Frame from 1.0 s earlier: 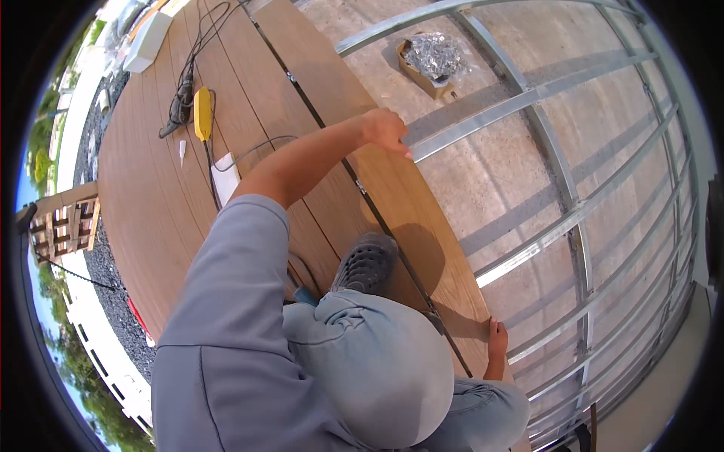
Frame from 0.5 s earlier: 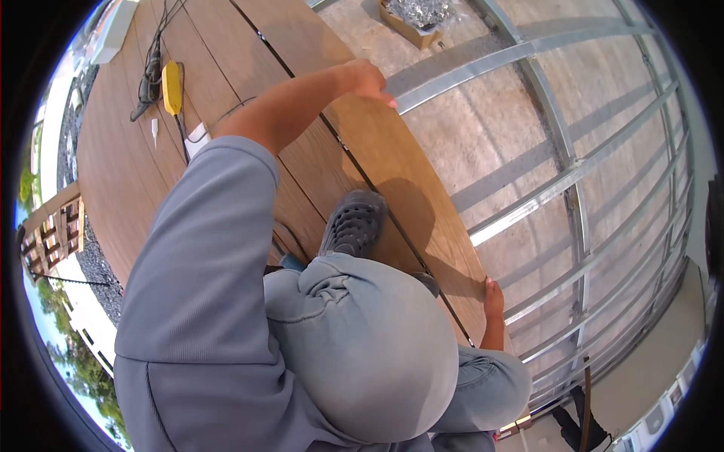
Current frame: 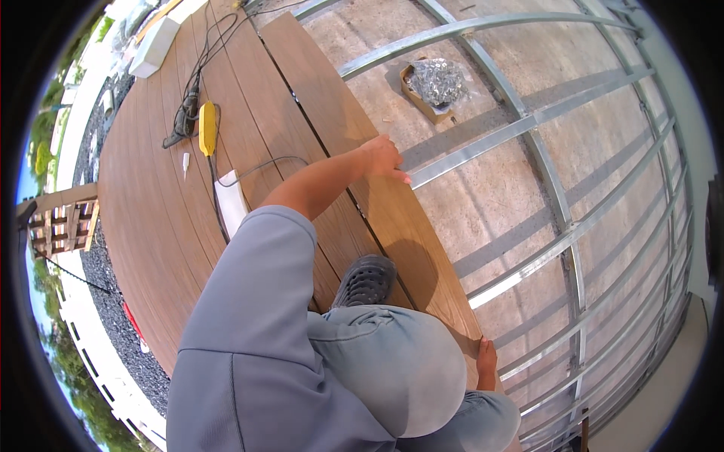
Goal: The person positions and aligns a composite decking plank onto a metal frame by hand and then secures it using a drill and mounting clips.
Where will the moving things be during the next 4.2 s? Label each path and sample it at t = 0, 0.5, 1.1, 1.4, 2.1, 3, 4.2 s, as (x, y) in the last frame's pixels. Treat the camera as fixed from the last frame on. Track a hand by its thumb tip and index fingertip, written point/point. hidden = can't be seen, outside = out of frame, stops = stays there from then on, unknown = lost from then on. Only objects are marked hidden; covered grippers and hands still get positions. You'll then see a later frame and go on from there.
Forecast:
long brown composite decking plank: (421, 260) (480, 349) (482, 380) (496, 410) (494, 338) stops
left hand: (407, 181)/(388, 165) (373, 157)/(382, 144) (391, 168)/(407, 160) (414, 179)/(425, 172) (507, 449)/(509, 431) outside outside
right hand: (486, 338)/(483, 345) (469, 344)/(489, 349) (448, 362)/(465, 361) (463, 379)/(469, 373) outside outside outside

